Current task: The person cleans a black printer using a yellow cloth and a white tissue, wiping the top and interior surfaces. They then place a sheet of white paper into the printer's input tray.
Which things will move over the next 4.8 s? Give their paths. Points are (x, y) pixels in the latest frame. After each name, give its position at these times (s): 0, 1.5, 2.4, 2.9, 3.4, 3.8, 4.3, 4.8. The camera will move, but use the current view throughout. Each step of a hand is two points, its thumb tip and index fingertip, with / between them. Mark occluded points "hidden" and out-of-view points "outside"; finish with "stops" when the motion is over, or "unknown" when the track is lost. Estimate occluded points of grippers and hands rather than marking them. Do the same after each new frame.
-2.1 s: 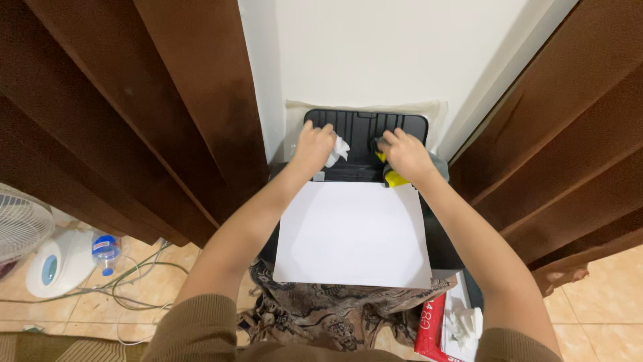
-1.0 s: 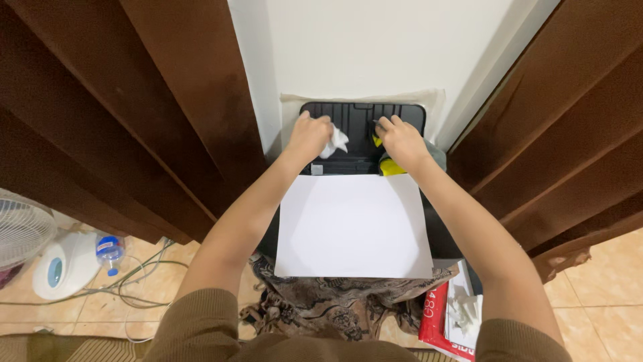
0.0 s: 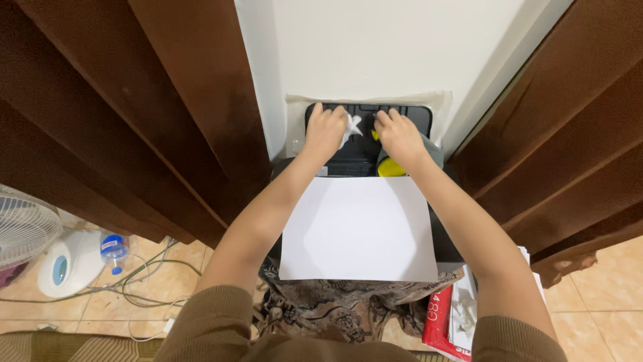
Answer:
crumpled white tissue: (350, 127) (356, 127) (353, 120) (358, 125) (359, 145) (360, 130) (340, 156) (349, 159)
left hand: (339, 124)/(340, 125) (347, 125)/(346, 127) (348, 123)/(347, 121) (356, 126)/(356, 122) (356, 140)/(354, 139) (356, 126)/(355, 122) (333, 158)/(337, 156) (343, 157)/(345, 155)
right hand: (384, 134)/(381, 128) (386, 136)/(383, 132) (384, 131)/(380, 125) (382, 132)/(376, 119) (377, 143)/(373, 139) (376, 130)/(372, 123) (392, 161)/(381, 155) (378, 156)/(368, 151)

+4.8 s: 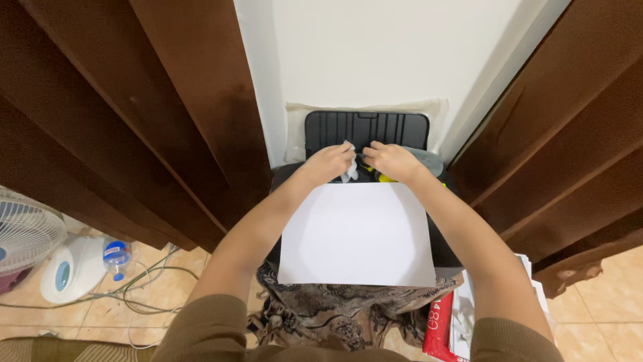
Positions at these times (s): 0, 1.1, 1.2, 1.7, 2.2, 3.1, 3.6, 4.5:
crumpled white tissue: (350, 167) (333, 166) (341, 166) (332, 165) (317, 163) (525, 197) (585, 294) (540, 316)
grey and yellow cloth: (394, 174) (404, 177) (403, 175) (407, 178) (446, 181) outside outside (578, 339)
left hand: (343, 165)/(346, 164) (327, 166)/(330, 165) (333, 166)/(336, 165) (326, 165)/(330, 161) (312, 157)/(317, 152) (536, 195)/(517, 161) (568, 296)/(555, 276) (526, 312)/(546, 301)
right hand: (377, 165)/(368, 160) (406, 171)/(395, 163) (396, 170)/(385, 164) (401, 167)/(390, 163) (439, 150)/(424, 145) (542, 204)/(564, 177) (619, 298)/(633, 286) (553, 314)/(596, 338)

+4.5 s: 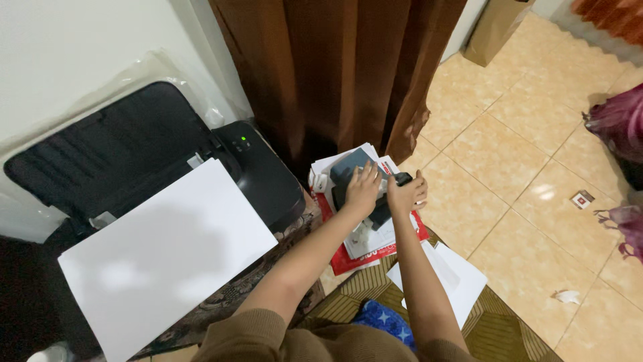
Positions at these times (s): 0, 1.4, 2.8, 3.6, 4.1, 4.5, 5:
crumpled white tissue: (383, 185) (343, 197) stops
grey and yellow cloth: (380, 199) (155, 352) stops
stack of white paper: (166, 256) (172, 250) (113, 246) (80, 254) (11, 207) (85, 214) (82, 222)
left hand: (371, 190)/(378, 172) (73, 275)/(84, 288) (23, 294)/(39, 281) outside (11, 252)/(16, 225) (36, 266)/(45, 251) (25, 291)/(39, 271)
right hand: (389, 176)/(420, 171) (213, 176)/(227, 173) (207, 184)/(209, 146) (73, 228)/(65, 210) (90, 149)/(92, 123) (180, 198)/(180, 175) (180, 201)/(177, 173)

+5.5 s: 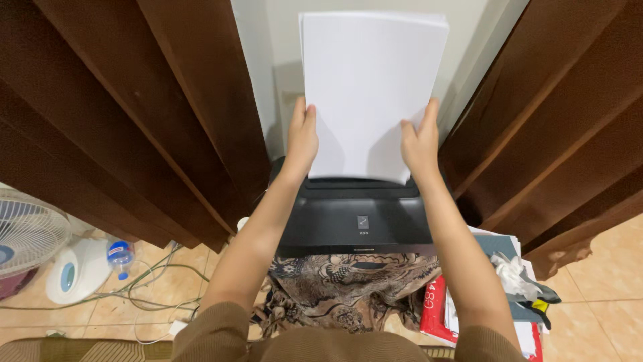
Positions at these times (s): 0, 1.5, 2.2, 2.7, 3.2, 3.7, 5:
stack of white paper: (367, 99) (358, 102) (357, 106) (357, 111) (358, 115) (359, 117) (359, 124)
left hand: (311, 106)/(315, 97) (312, 114)/(318, 106) (312, 121)/(315, 112) (313, 128)/(317, 124) (316, 133)/(312, 128) (325, 118)/(321, 112) (338, 122)/(331, 115)
right hand: (406, 120)/(419, 97) (391, 118)/(399, 91) (390, 123)/(395, 100) (389, 124)/(394, 113) (387, 125)/(403, 114) (405, 114)/(401, 117) (416, 100)/(409, 93)

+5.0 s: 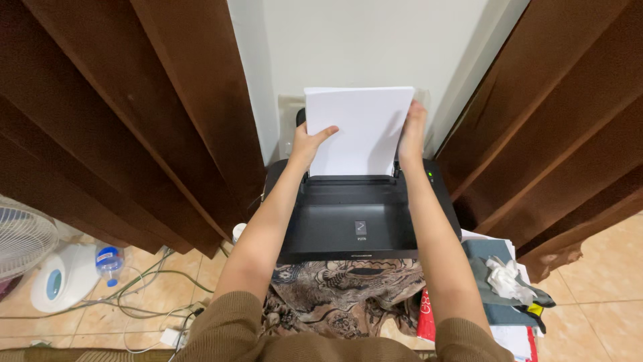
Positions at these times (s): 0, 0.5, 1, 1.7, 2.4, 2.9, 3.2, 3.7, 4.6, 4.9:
left hand: (336, 128)/(329, 121) (309, 117)/(311, 113) (303, 151)/(308, 142) (308, 166)/(308, 160) (298, 166)/(299, 157) (299, 163)/(302, 155) (307, 159)/(309, 152) (306, 160)/(309, 152) (404, 244)/(388, 215) (441, 271)/(433, 240)
right hand: (413, 107)/(405, 100) (397, 113)/(400, 107) (407, 145)/(405, 140) (399, 157)/(398, 153) (409, 167)/(407, 154) (415, 163)/(407, 154) (402, 156)/(398, 147) (400, 162)/(396, 146) (424, 237)/(435, 216) (448, 261)/(459, 238)

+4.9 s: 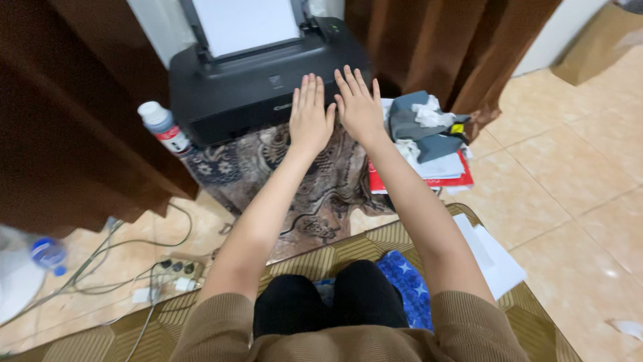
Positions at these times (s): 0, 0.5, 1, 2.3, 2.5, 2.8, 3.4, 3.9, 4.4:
crumpled white tissue: (430, 114) (430, 114) (422, 116) (377, 127) (377, 127) (377, 127) (377, 127) (377, 127) hidden
grey and yellow cloth: (423, 124) (423, 124) (422, 141) (354, 75) (337, 75) (282, 79) (199, 85) (270, 99) (317, 64)
left hand: (333, 105)/(317, 78) (401, 141)/(398, 122) (406, 132)/(409, 126) (325, 82)/(324, 77) (310, 79)/(309, 72) (256, 90)/(256, 79) (169, 80)/(157, 72) (168, 81)/(166, 72) (184, 80)/(175, 73)
right hand: (338, 97)/(340, 71) (432, 127)/(434, 107) (427, 127)/(425, 120) (399, 100)/(406, 94) (352, 102)/(368, 70) (294, 95)/(292, 80) (199, 120)/(193, 91) (274, 108)/(282, 81) (325, 65)/(333, 48)

